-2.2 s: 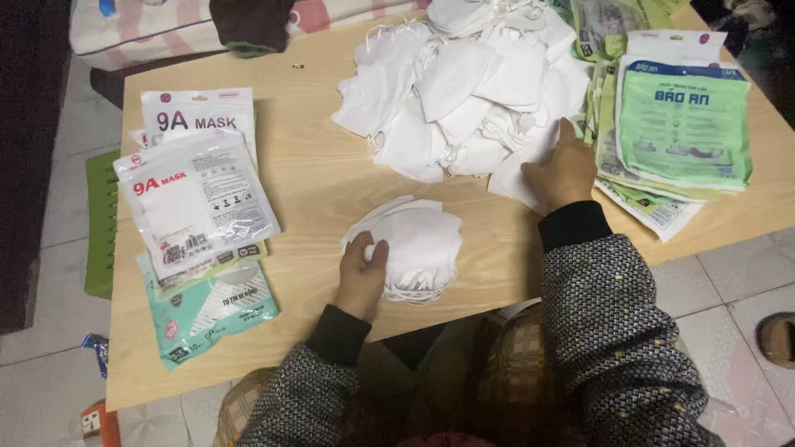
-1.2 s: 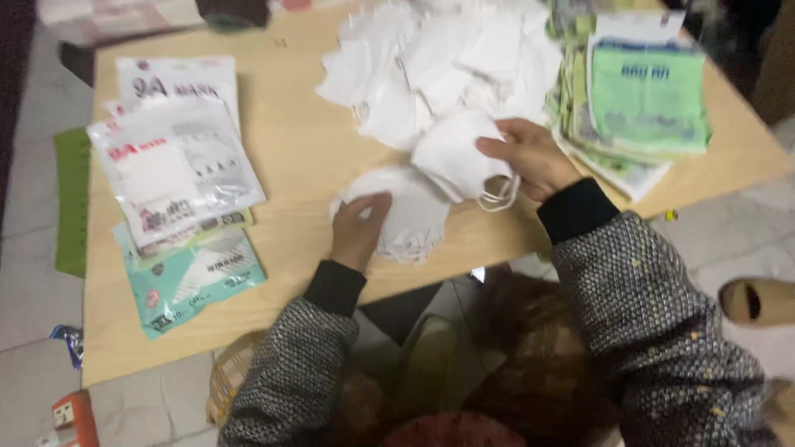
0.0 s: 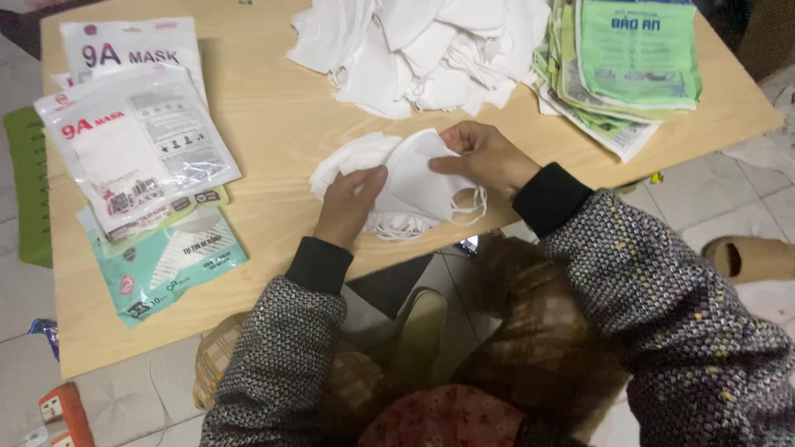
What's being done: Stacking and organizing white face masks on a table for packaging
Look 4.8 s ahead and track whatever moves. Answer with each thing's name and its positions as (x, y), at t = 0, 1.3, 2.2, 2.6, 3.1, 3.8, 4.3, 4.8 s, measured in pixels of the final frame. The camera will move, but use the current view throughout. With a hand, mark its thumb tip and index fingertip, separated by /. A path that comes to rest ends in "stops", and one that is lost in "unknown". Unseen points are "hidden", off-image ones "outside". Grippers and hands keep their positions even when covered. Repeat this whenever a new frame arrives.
left hand: (391, 167)/(390, 167) (382, 178)/(386, 175) stops
right hand: (428, 171)/(437, 148) (423, 172)/(434, 147) (423, 188)/(433, 162) (419, 190)/(431, 161) (418, 186)/(430, 158) (417, 188)/(428, 159) (418, 190)/(430, 160) (429, 184)/(440, 158)

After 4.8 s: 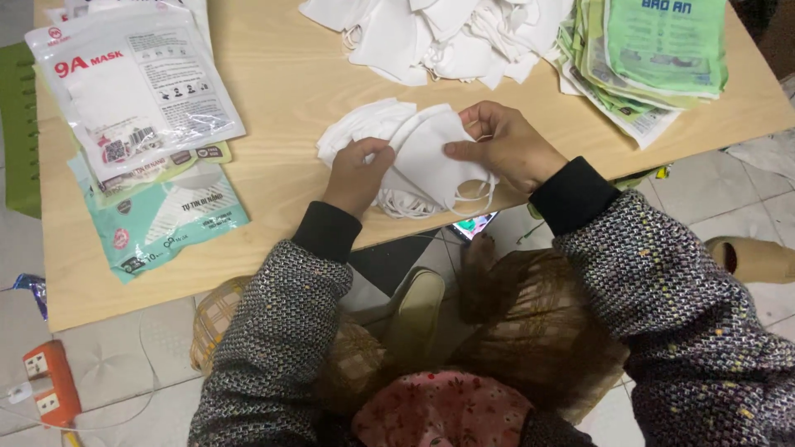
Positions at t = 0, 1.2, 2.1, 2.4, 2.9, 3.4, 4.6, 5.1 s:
white face mask bunch: (434, 154) (394, 127) (309, 84) (309, 87) (304, 69) (291, 74) (316, 105) (274, 62)
white face mask: hidden hidden (393, 37) (384, 32) (366, 108) (304, 94) hidden hidden
white face mask: hidden hidden hidden hidden outside (394, 28) (337, 95) (286, 73)
left hand: (392, 148)/(395, 147) (338, 104)/(355, 91) (273, 88)/(254, 58) (268, 91)/(259, 68) (282, 63)/(283, 63) (255, 82)/(246, 66) (334, 93)/(331, 87) (238, 70)/(209, 31)
right hand: (444, 152)/(456, 126) (415, 126)/(422, 90) (415, 72)/(411, 43) (413, 66)/(404, 56) (362, 53)/(349, 45) (426, 63)/(419, 34) (338, 85)/(333, 62) (459, 37)/outside

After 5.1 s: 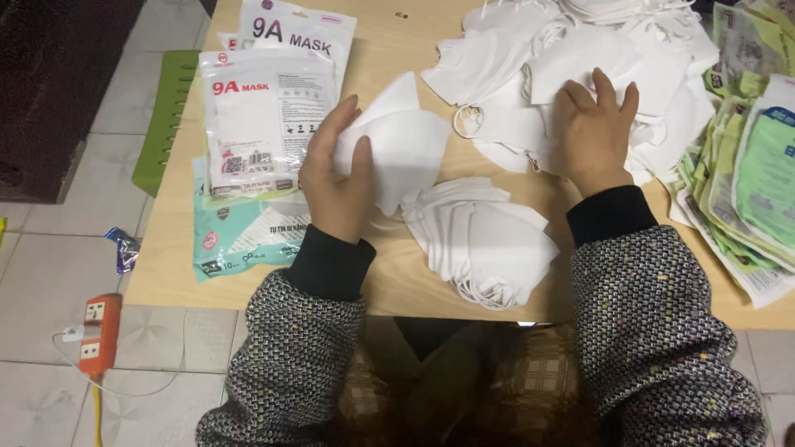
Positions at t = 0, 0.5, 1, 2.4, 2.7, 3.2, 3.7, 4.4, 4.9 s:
stack of white masks: (482, 242) (482, 242) (482, 242) (482, 242) (482, 242) (533, 187) (520, 199) (526, 211) (526, 211)
white face mask bunch: (395, 139) (375, 130) (402, 144) (421, 141) (383, 131) (400, 149) (424, 194) stops
white face mask: (574, 75) (566, 75) (478, 169) (437, 158) (392, 136) (406, 153) hidden hidden hidden
left hand: (362, 139)/(350, 103) (352, 137)/(362, 124) (386, 139)/(389, 127) (375, 131)/(388, 141) (334, 124)/(339, 124) (350, 133)/(355, 134) (393, 162)/(392, 150) (399, 174)/(413, 164) (398, 175)/(412, 163)
right hand: (569, 138)/(563, 100) (569, 91)/(564, 81) (503, 141)/(510, 108) (487, 128)/(493, 120) (454, 207)/(456, 154) (489, 222)/(461, 181) (524, 195)/(539, 162) (545, 156)/(537, 149) (534, 198)/(540, 168)

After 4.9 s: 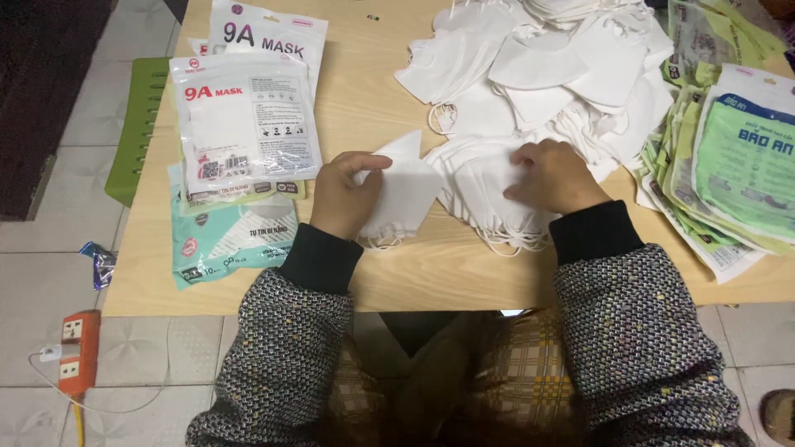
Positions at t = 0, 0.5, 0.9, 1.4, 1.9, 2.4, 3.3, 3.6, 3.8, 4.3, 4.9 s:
white face mask bunch: (400, 190) (397, 191) (398, 189) (400, 217) (400, 197) (400, 202) (394, 209) (393, 212) (397, 213) (393, 206) (383, 225)
white face mask: hidden (505, 188) (503, 188) (429, 198) (406, 187) hidden hidden hidden hidden hidden hidden
white face mask: hidden hidden hidden hidden hidden hidden hidden hidden (495, 189) (499, 188) (432, 201)
left hand: (376, 175)/(389, 163) (377, 173)/(392, 161) (378, 172)/(391, 162) (415, 186)/(410, 177) (385, 176)/(381, 169) (380, 181)/(394, 168) (380, 179)/(376, 178) (374, 179)/(375, 178) (372, 182)/(373, 181) (369, 166)/(370, 146) (406, 154)/(406, 129)
right hand: (510, 193)/(514, 164) (514, 187)/(511, 160) (515, 190)/(516, 175) (424, 207)/(431, 186) (501, 191)/(505, 162) (501, 189)/(499, 161) (495, 199)/(495, 161) (494, 199)/(503, 167) (496, 195)/(498, 162) (509, 170)/(511, 160) (444, 179)/(449, 166)

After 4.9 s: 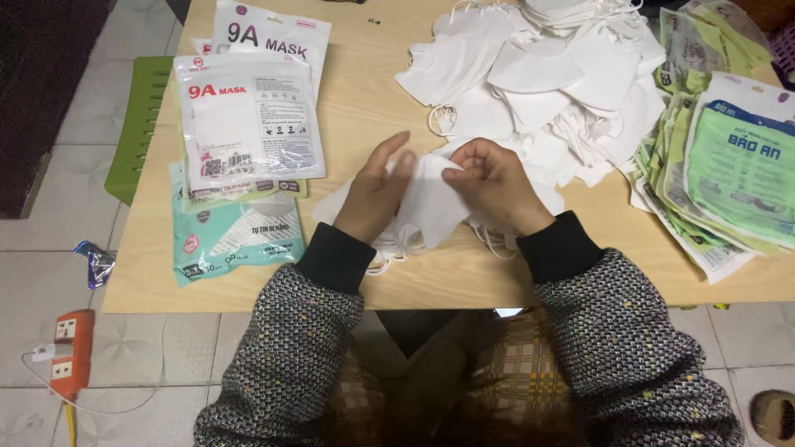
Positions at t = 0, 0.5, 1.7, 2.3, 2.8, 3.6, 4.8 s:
white face mask bunch: (385, 221) (396, 208) (398, 198) (399, 198) (399, 200) (397, 205) (391, 212)
white face mask: (432, 199) (418, 183) (405, 188) hidden hidden hidden hidden
white face mask: hidden hidden hidden hidden (507, 191) (450, 198) hidden
left hand: (409, 151)/(408, 128) (388, 172)/(405, 121) (374, 156)/(374, 147) (378, 165)/(399, 157) (381, 164)/(403, 159) (399, 162)/(406, 168) (395, 159)/(404, 172)
right hand: (444, 177)/(449, 165) (498, 176)/(497, 155) (508, 192)/(509, 160) (506, 198)/(517, 167) (511, 197)/(528, 173) (456, 192)/(458, 174) (456, 177)/(452, 177)

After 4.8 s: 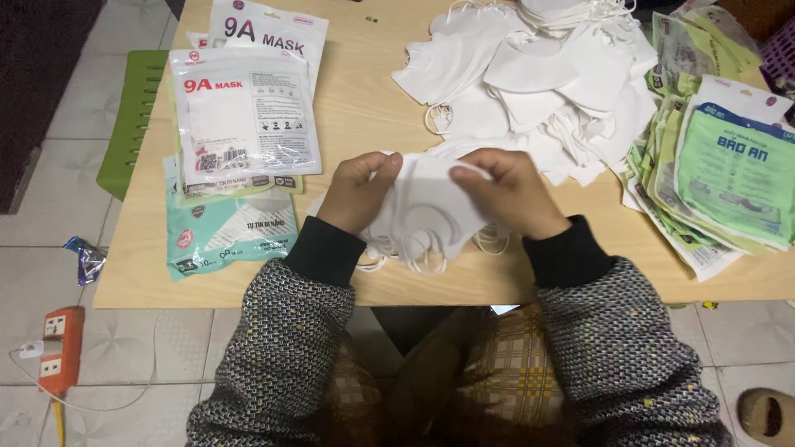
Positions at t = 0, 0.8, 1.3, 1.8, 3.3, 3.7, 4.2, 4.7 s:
white face mask bunch: (388, 209) (392, 192) (392, 198) (391, 199) (392, 209) (383, 211) (392, 203) (383, 208)
white face mask: (435, 205) (397, 180) hidden hidden hidden hidden hidden hidden
white face mask: hidden (486, 189) (456, 210) (409, 189) hidden hidden hidden hidden
white face mask: hidden hidden hidden hidden (408, 193) (389, 201) hidden hidden
white face mask: hidden hidden hidden hidden hidden (473, 179) (471, 178) (436, 186)
left hand: (393, 156)/(401, 168) (363, 159)/(381, 149) (394, 160)/(396, 154) (371, 161)/(371, 155) (381, 170)/(379, 165) (359, 170)/(361, 171) (368, 161)/(364, 158) (392, 159)/(396, 149)
right hand: (453, 173)/(449, 173) (489, 189)/(497, 165) (460, 185)/(464, 171) (473, 172)/(476, 149) (447, 179)/(451, 155) (475, 189)/(486, 161) (478, 181)/(481, 159) (453, 175)/(454, 152)

